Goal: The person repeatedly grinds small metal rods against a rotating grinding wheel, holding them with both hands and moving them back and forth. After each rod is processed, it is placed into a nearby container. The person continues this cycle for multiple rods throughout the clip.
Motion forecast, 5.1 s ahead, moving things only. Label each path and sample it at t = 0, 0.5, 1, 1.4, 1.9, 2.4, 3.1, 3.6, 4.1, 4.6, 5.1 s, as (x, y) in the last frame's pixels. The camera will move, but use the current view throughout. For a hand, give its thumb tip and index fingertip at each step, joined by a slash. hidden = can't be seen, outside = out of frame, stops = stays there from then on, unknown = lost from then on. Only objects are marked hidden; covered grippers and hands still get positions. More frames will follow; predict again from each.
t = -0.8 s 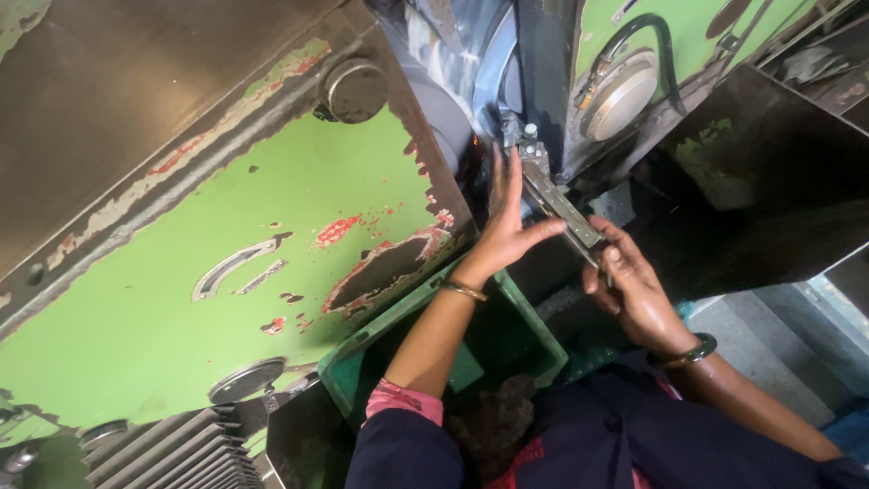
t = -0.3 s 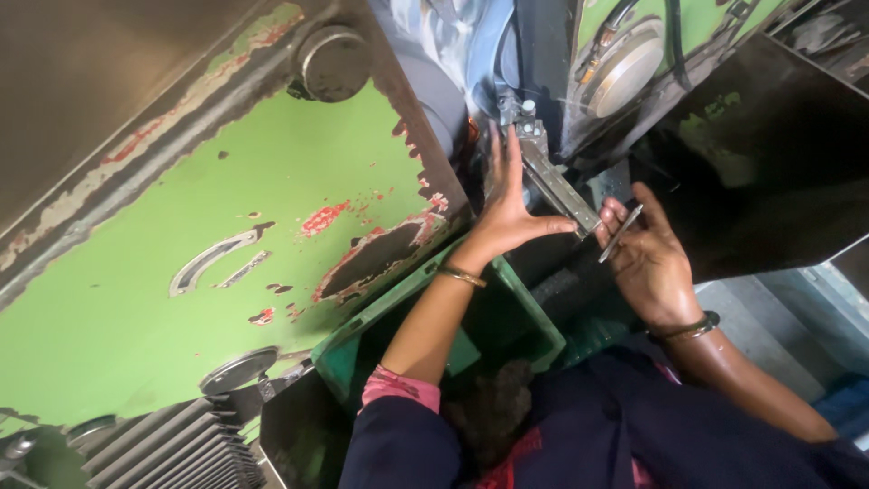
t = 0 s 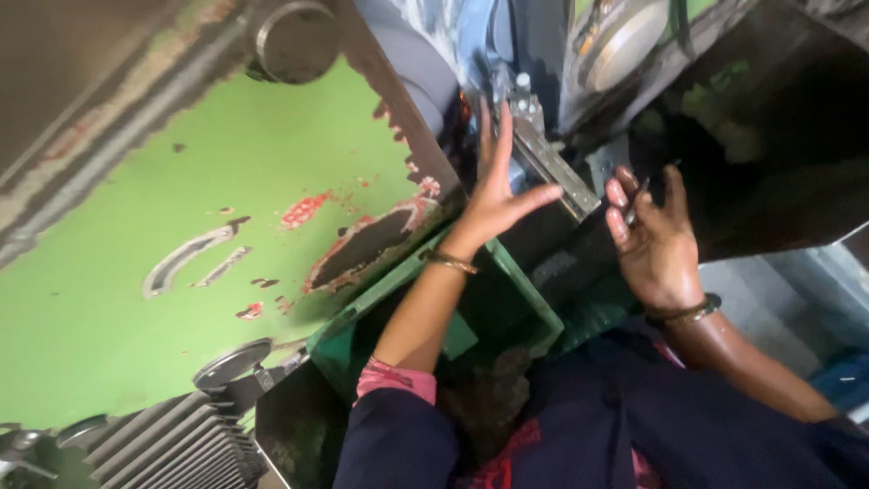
small metal rod: (635, 202) (620, 211) (588, 235) (564, 201) (563, 198) hidden hidden hidden hidden hidden hidden
left hand: (560, 195)/(501, 101) (543, 170)/(502, 102) (569, 223)/(497, 113) (545, 177)/(496, 115) (559, 193)/(498, 112) (540, 175)/(497, 108) (524, 158)/(507, 113) (516, 145)/(509, 118) (505, 133)/(503, 131) (507, 137)/(492, 124) (359, 347)/(345, 307)
right hand: (645, 196)/(666, 163) (633, 211)/(623, 169) (610, 217)/(590, 179) (669, 185)/(641, 163) (671, 184)/(642, 168) (642, 191)/(620, 178) (637, 205)/(611, 184) (640, 209)/(612, 193) (641, 210)/(614, 201) (641, 206)/(619, 200) (681, 224)/(651, 211)

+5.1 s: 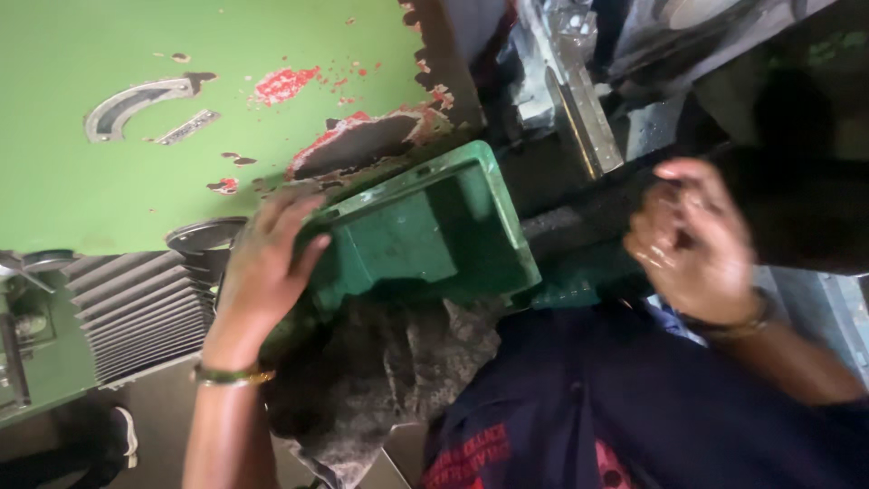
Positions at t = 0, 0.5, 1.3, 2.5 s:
right hand: (698, 202)/(672, 180) (693, 157)/(678, 129) (532, 201)/(529, 184) (579, 167)/(573, 158)

